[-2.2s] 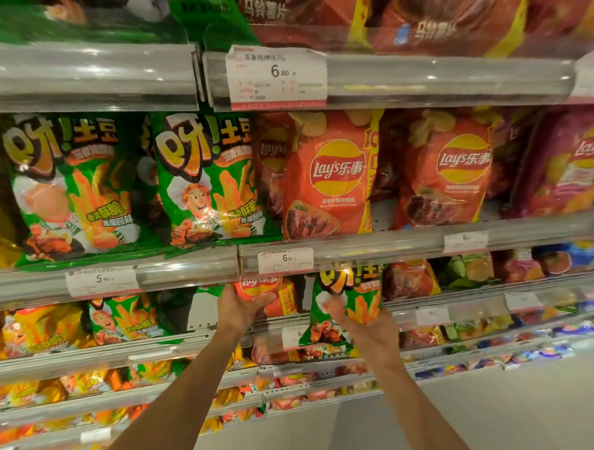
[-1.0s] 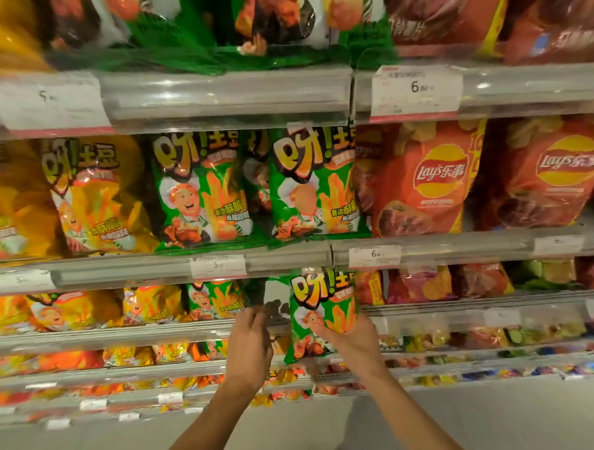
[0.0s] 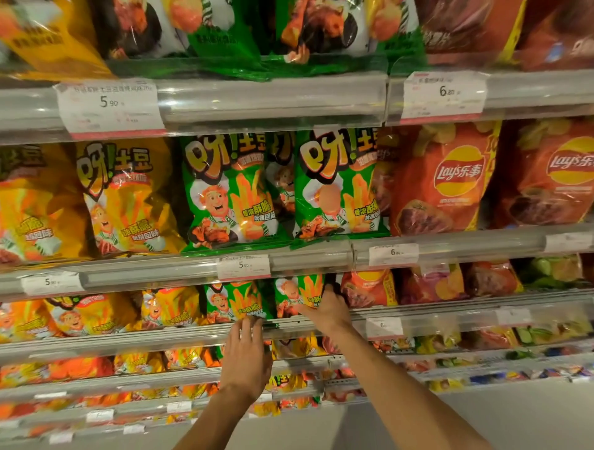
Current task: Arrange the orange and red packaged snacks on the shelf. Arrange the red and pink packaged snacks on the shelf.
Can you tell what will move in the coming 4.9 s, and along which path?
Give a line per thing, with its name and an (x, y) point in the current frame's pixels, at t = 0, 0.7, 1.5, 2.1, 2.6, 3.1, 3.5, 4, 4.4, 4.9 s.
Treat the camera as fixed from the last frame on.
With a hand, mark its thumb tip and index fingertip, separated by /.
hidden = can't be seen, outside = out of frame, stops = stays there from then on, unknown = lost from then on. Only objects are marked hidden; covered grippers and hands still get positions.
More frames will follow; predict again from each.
pink Lay's chip bag: (432, 283) (432, 283) (429, 283) (427, 283) (432, 282) (481, 277) (503, 276) (509, 275) (514, 275) (514, 275)
red-orange Lay's chip bag: (492, 278) (492, 278) (484, 279) (486, 278) (509, 284) (565, 287) outside (532, 291) (443, 281) (425, 281)
left hand: (271, 345)/(259, 314) (388, 327)/(379, 320) (439, 277)/(402, 272) (435, 285)/(409, 272) (438, 283)/(409, 272) (492, 277)/(457, 269) (515, 279)/(477, 269) (468, 304)/(453, 286) (413, 337)/(397, 301) (414, 334)/(397, 299)
right hand: (295, 302)/(324, 287) (455, 318)/(455, 312) (479, 273)/(488, 257) (484, 271)/(495, 265) (507, 283)/(515, 273) (561, 298)/(574, 281) (588, 300)/outside (527, 300)/(537, 280) (436, 278)/(450, 267) (421, 283)/(440, 275)

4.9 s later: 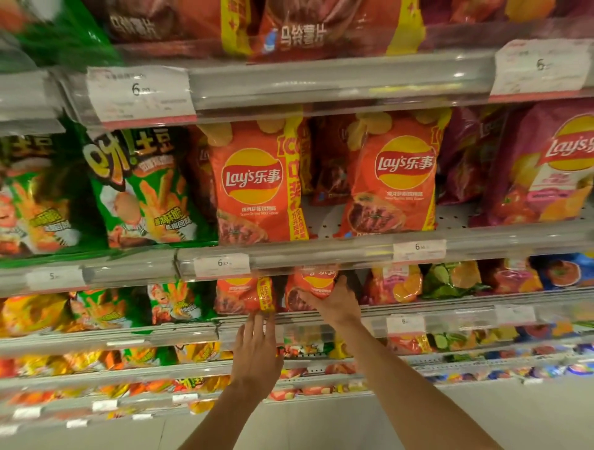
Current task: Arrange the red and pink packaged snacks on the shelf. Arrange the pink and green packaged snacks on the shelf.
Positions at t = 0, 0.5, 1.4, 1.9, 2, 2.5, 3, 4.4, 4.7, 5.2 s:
green cucumber Lay's chip bag: (453, 279) (453, 279) (453, 279) (458, 279) (451, 280) (447, 281) (437, 281) (519, 273) stops
pink Lay's chip bag: (513, 276) (513, 276) (513, 276) (492, 277) (490, 278) (495, 277) (505, 277) outside (592, 286) (467, 278)
left hand: (285, 344)/(272, 307) (311, 336)/(291, 321) (456, 287)/(435, 277) (463, 264)/(419, 266) (455, 268)/(416, 271) (445, 271)/(409, 266) (434, 273)/(403, 266) (520, 278)/(498, 270) (499, 285)/(478, 281) (426, 339)/(411, 315)
right hand: (298, 290)/(332, 281) (368, 316)/(382, 297) (517, 275)/(524, 264) (487, 271)/(491, 266) (487, 271)/(495, 269) (494, 270)/(503, 266) (504, 270)/(516, 260) outside (579, 304)/outside (460, 277)/(477, 268)

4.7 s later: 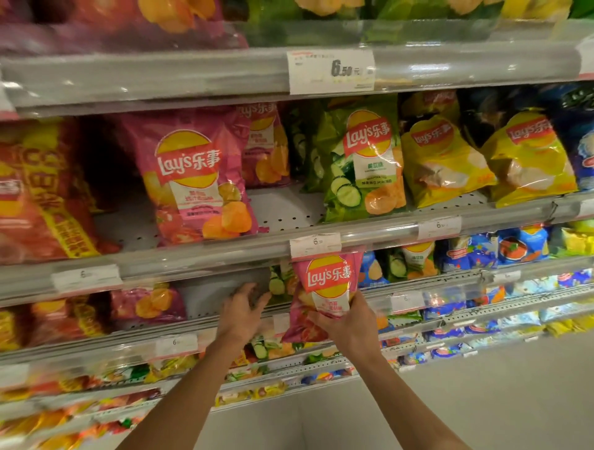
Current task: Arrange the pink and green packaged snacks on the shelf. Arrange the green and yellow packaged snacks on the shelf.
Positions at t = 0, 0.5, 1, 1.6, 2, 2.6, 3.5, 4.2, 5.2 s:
pink Lay's chip bag: (323, 293) (225, 292) (218, 293) (225, 293) stops
blue Lay's chip bag: (370, 269) (370, 269) (370, 269) (370, 269) (370, 269) (363, 271) (357, 269) (398, 261) (403, 263)
green cucumber Lay's chip bag: (411, 262) (411, 262) (411, 262) (411, 262) (411, 262) (411, 262) (411, 261) (486, 268) (463, 283)
left hand: (269, 295)/(259, 291) (183, 360)/(173, 335) (189, 344)/(178, 316) (228, 334)/(215, 325) (333, 312)/(323, 308) (369, 273)/(336, 266) (362, 270)/(344, 275) (404, 256)/(381, 257) (421, 276)/(391, 260)
right hand: (305, 313)/(334, 292) (210, 293)/(244, 280) (204, 296)/(240, 281) (272, 318)/(293, 306) (403, 305)/(415, 303) (412, 266)/(426, 247) (409, 260)/(430, 246) (480, 288)/(503, 272) (463, 310)/(480, 288)

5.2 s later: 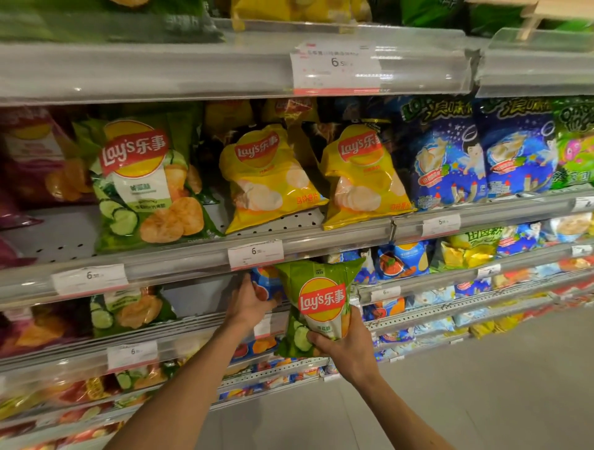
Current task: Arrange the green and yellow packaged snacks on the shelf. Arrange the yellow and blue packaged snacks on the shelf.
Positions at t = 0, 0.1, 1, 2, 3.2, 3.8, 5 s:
blue Lay's chip bag: (267, 283) (257, 290) (279, 281) stops
green cucumber Lay's chip bag: (317, 305) (301, 307) (206, 291) stops
dark blue Lonely God snack bag: (357, 266) (357, 266) (357, 266) (357, 266) (354, 270) (351, 267) (408, 259)
blue Lay's chip bag: (402, 261) (402, 261) (402, 261) (402, 261) (405, 259) (411, 258) (485, 277)
left hand: (283, 297)/(259, 279) (267, 305)/(248, 287) (171, 361)/(163, 329) (246, 333)/(234, 315) (360, 271)/(340, 265) (349, 264)/(334, 269) (414, 260)/(394, 256)
right hand: (307, 337)/(334, 310) (291, 340)/(318, 312) (195, 298)/(226, 276) (275, 316)/(283, 309) (395, 265)/(408, 243) (406, 256)/(417, 245) (483, 298)/(497, 283)

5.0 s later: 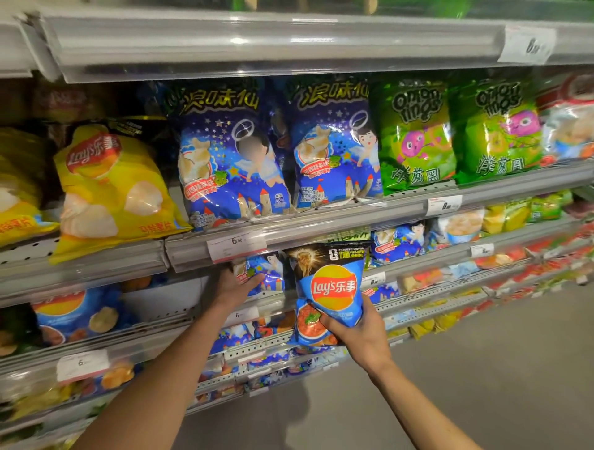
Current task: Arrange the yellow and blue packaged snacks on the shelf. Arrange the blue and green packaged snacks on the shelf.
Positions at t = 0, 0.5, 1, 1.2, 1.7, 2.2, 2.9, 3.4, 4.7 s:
blue Lay's chip bag: (329, 295) (223, 312) (169, 289) (169, 293) (162, 293) (169, 296) stops
yellow-green potato chips bag: (339, 257) (339, 257) (339, 257) (339, 257) (339, 257) (339, 257) (339, 257) (338, 257) (356, 255)
dark blue Lonely God snack bag: (397, 244) (397, 244) (397, 244) (397, 244) (397, 244) (397, 244) (397, 244) (397, 244) (433, 257)
left hand: (263, 277)/(249, 271) (137, 359)/(137, 332) (129, 363)/(122, 320) (135, 365)/(123, 321) (147, 364)/(126, 321) (210, 355)/(201, 339) (351, 304)/(340, 302) (358, 255)/(340, 241) (361, 264)/(349, 256)
right hand: (321, 321)/(340, 302) (219, 339)/(236, 310) (158, 290)/(185, 276) (160, 300)/(185, 280) (152, 313)/(178, 287) (281, 315)/(290, 308) (422, 268)/(429, 265) (402, 243)/(414, 226) (441, 270)/(445, 253)

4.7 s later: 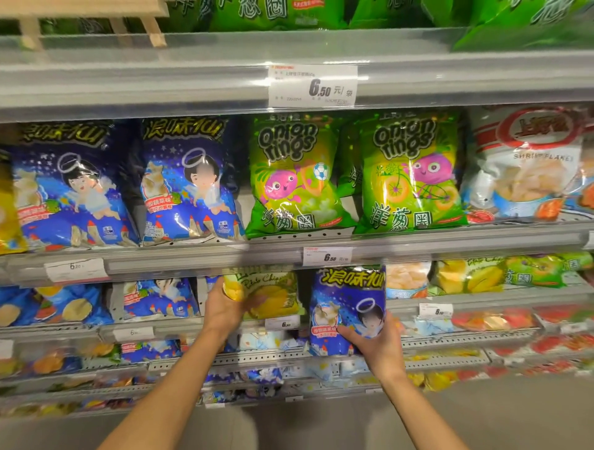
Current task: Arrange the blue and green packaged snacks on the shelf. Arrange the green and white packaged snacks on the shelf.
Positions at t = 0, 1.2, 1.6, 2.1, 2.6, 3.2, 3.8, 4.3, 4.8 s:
yellow-green potato chips bag: (264, 292) (316, 285) stops
dark blue Lonely God snack bag: (347, 310) (343, 327) (251, 314) (230, 294) stops
white shrimp flakes bag: (407, 279) (407, 279) (407, 279) (407, 279) (407, 279) (407, 279) (407, 279) (398, 276) (393, 274)
yellow-green potato chips bag: (469, 275) (469, 275) (469, 275) (469, 275) (469, 275) (469, 275) (469, 275) (468, 272) (457, 269)
left hand: (258, 304)/(248, 293) (258, 305)/(252, 298) (181, 345)/(179, 315) (190, 348)/(184, 308) (202, 348)/(189, 314) (297, 345)/(293, 342) (400, 320)/(402, 322) (403, 285)/(363, 270) (402, 286)/(387, 274)
right hand: (336, 329)/(360, 308) (329, 364)/(355, 338) (236, 337)/(264, 310) (215, 293)/(255, 266) (225, 308)/(250, 287) (361, 326)/(372, 322) (511, 320)/(520, 320) (479, 277)/(502, 259) (464, 270)/(487, 250)

